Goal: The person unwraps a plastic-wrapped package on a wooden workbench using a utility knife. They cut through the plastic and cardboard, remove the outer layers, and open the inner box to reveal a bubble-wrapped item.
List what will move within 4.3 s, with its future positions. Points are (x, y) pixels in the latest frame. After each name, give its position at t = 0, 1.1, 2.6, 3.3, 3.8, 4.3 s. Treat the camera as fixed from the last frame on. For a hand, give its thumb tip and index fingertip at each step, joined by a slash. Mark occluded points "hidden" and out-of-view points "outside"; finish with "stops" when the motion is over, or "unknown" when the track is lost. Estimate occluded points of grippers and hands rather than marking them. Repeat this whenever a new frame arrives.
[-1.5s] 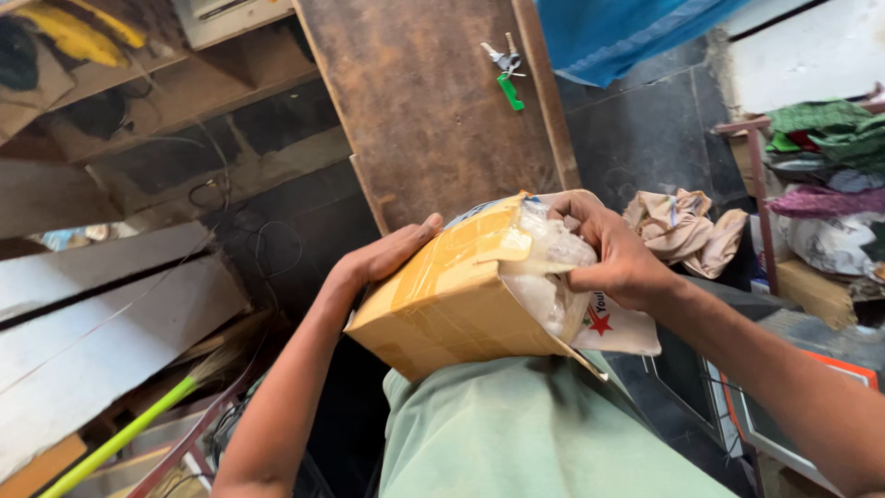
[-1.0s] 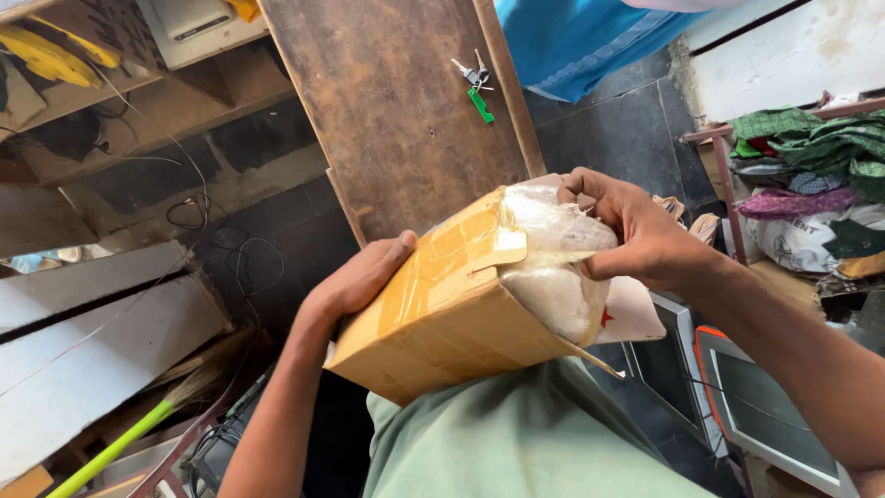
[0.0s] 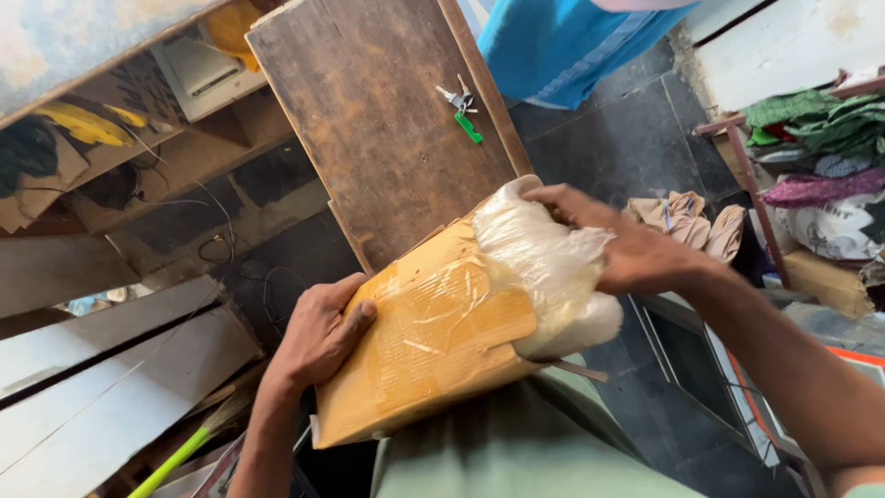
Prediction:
taped outer cardboard box: (422, 335) (424, 375) (452, 417) (425, 428) (411, 402) (331, 304)
clear bubble wrap: (546, 270) (516, 304) (531, 318) (613, 269) (579, 229) (574, 248)
small plain inner cardboard box: hidden (507, 319) (520, 333) (606, 278) (585, 233) (577, 251)
left hand: (377, 295)/(365, 301) (449, 289)/(474, 262) (457, 320)/(478, 285) (413, 338)/(448, 292) (328, 452)/(391, 310) (289, 343)/(245, 248)
right hand: (554, 290)/(527, 199) (534, 312)/(482, 255) (572, 316)/(524, 282) (694, 233)/(662, 225) (633, 292)/(623, 242) (631, 284)/(608, 255)

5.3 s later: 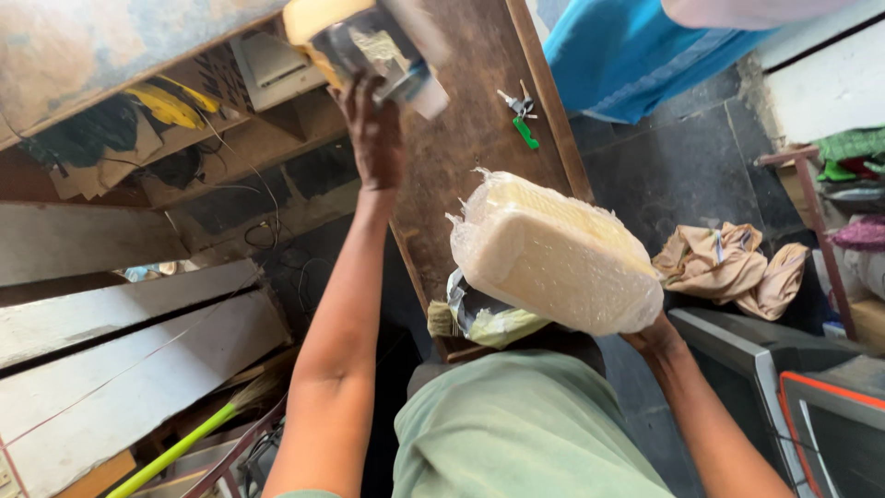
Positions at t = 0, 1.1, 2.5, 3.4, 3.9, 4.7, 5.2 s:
taped outer cardboard box: (366, 44) (381, 133) stops
clear bubble wrap: (553, 253) (660, 230) (495, 239) (491, 256) (489, 268) (469, 244) (471, 231)
small plain inner cardboard box: (556, 259) (661, 234) (495, 242) (491, 258) (493, 274) (472, 251) (474, 241)
grey and pale green plastic mailer bag: (491, 315) (521, 281) hidden hidden hidden hidden hidden
left hand: (398, 99)/(398, 109) (480, 270)/(473, 253) (439, 210)/(439, 206) (426, 242)/(431, 240) (477, 279)/(469, 263) (471, 282)/(456, 271) (473, 274)/(455, 286)
right hand: (612, 286)/(594, 262) (707, 276)/(687, 253) (558, 261)/(560, 227) (552, 264)/(546, 254) (531, 258)/(523, 240) (493, 211)/(493, 204) (503, 184)/(508, 177)

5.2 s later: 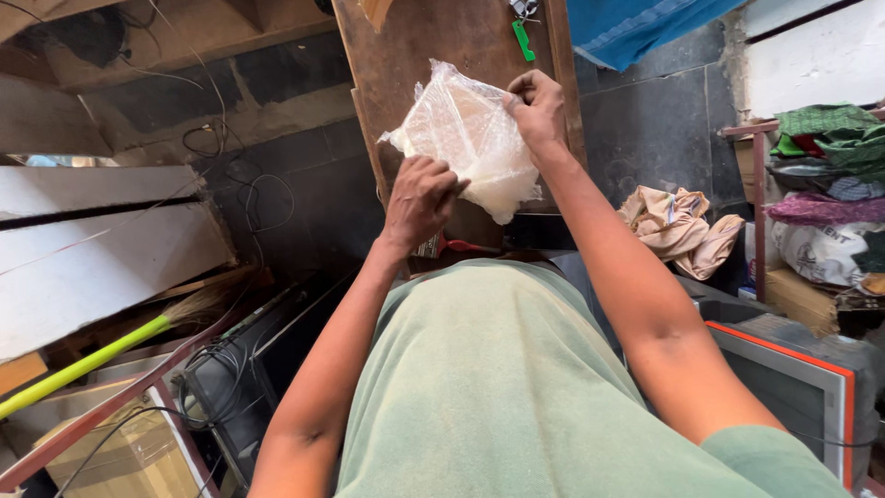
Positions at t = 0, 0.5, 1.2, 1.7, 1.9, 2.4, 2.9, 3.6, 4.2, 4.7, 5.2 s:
clear bubble wrap: (466, 141) (468, 144) (461, 148) (475, 116) (481, 115) (480, 137) (483, 183) (475, 197) (452, 171) (414, 138) (435, 114)
small plain inner cardboard box: (467, 152) (467, 153) (461, 151) (475, 126) (476, 124) (478, 146) (483, 187) (477, 199) (434, 160) (398, 139) (433, 114)
left hand: (465, 183)/(444, 194) (509, 168)/(491, 133) (506, 140)/(501, 125) (472, 34)/(455, 41) (469, 32)/(452, 42) (516, 83)/(489, 54) (494, 131)/(477, 130) (462, 160)/(454, 157) (380, 103)/(370, 118) (335, 167)/(336, 175) (422, 172)/(400, 70)
right hand: (503, 97)/(509, 90) (525, 182)/(551, 168) (503, 201)/(518, 191) (515, 191)/(511, 181) (515, 188)/(514, 183) (499, 176)/(502, 171) (501, 165)/(525, 153) (506, 145)/(511, 141) (554, 216)/(546, 211) (497, 153)/(512, 123) (466, 136)/(477, 90)

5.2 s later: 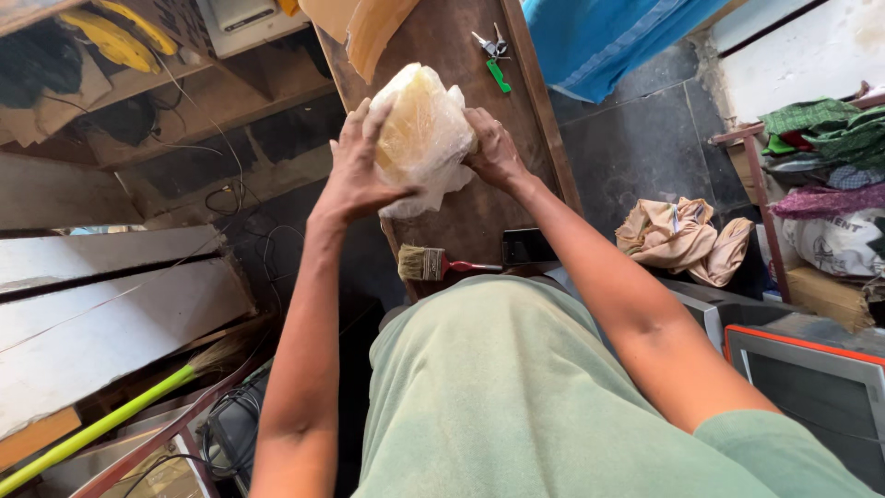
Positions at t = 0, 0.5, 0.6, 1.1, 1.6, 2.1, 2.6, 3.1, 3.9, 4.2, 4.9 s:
clear bubble wrap: (419, 138) (405, 152) (410, 167) (451, 168) (449, 145) (448, 146) (446, 131) (442, 134) (443, 123) (442, 125) (444, 108)
small plain inner cardboard box: (418, 138) (392, 159) (398, 174) (431, 200) (433, 196) (439, 202) (435, 212) (432, 214) (438, 197) (443, 196) (451, 194)
left hand: (412, 191)/(382, 101) (383, 171)/(335, 134) (382, 179)/(341, 155) (386, 216)/(375, 201) (397, 224)/(386, 215) (405, 224)/(379, 200) (387, 216)/(383, 218) (349, 156)/(345, 148) (396, 222)/(382, 191) (408, 238)/(383, 191) (414, 205)/(379, 172)
right hand: (452, 156)/(457, 113) (477, 140)/(479, 127) (479, 152)/(483, 145) (555, 113)/(542, 102) (477, 168)/(488, 131) (487, 107)/(484, 79) (443, 163)/(432, 107) (478, 197)/(477, 160) (487, 216)/(485, 175) (503, 216)/(504, 186) (506, 63)/(514, 45)

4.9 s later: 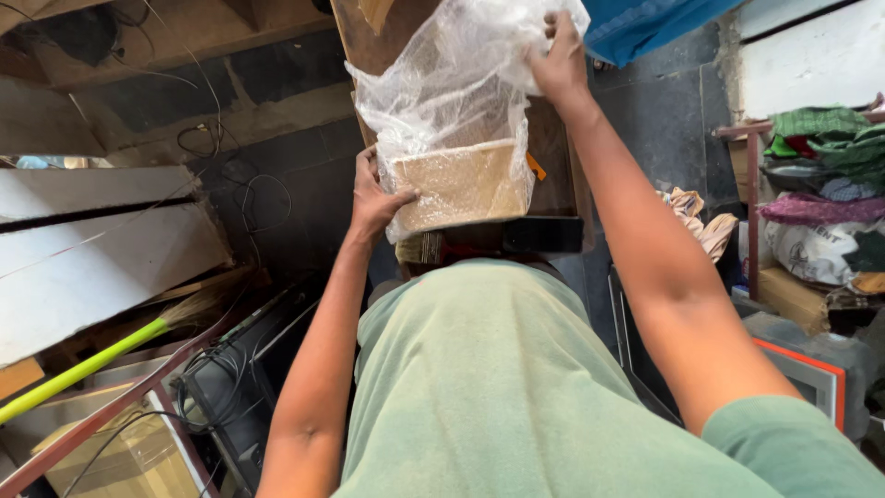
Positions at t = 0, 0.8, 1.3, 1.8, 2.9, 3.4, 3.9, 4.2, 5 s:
clear bubble wrap: (456, 86) (452, 112) (472, 100) (431, 83) (423, 87) (438, 100) (501, 111) (502, 74) (465, 87)
small plain inner cardboard box: (456, 183) (458, 177) (454, 183) (454, 183) (459, 178) (468, 158) (405, 119) (374, 121) (453, 175)
left hand: (416, 191)/(380, 149) (417, 205)/(365, 174) (442, 79)/(435, 70) (387, 40)/(356, 2) (437, 243)/(422, 155) (444, 190)/(430, 111) (372, 159)/(389, 140) (329, 177)/(371, 152) (454, 245)/(392, 159)
right hand: (530, 46)/(542, 27) (540, 149)/(533, 150) (538, 167)/(536, 158) (559, 235)/(548, 230) (499, 215)/(515, 164) (506, 195)/(540, 154) (573, 155)/(581, 151) (567, 130)/(583, 109) (524, 196)/(487, 178)

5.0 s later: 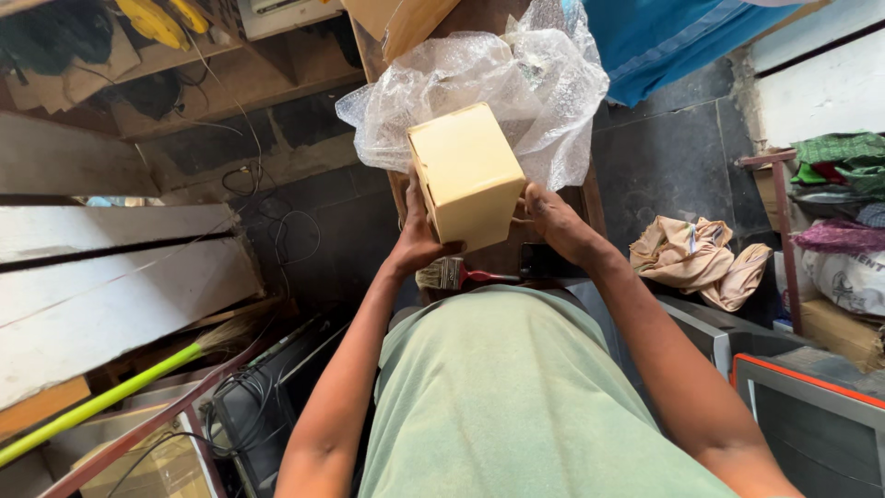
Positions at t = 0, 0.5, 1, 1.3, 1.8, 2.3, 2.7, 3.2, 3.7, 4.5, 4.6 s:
small plain inner cardboard box: (466, 174) (493, 215) (477, 216) (480, 214) (487, 220) (489, 216) (503, 220) (505, 219) (492, 222) stops
left hand: (468, 243)/(409, 162) (478, 269)/(442, 172) (452, 231)/(433, 177) (450, 232)/(436, 178) (436, 230)/(441, 189) (450, 222)/(449, 214) (485, 219)/(477, 211) (489, 215)/(479, 210) (466, 223)/(459, 184) (449, 156)/(441, 177) (449, 152)/(440, 170)
right hand: (532, 187)/(498, 177) (514, 231)/(520, 188) (493, 227)/(510, 165) (495, 226)/(510, 166) (502, 226)/(516, 168) (490, 236)/(529, 169) (498, 225)/(551, 163) (561, 190)/(557, 175) (598, 168)/(590, 137) (531, 262)/(533, 191) (534, 272)/(522, 198)

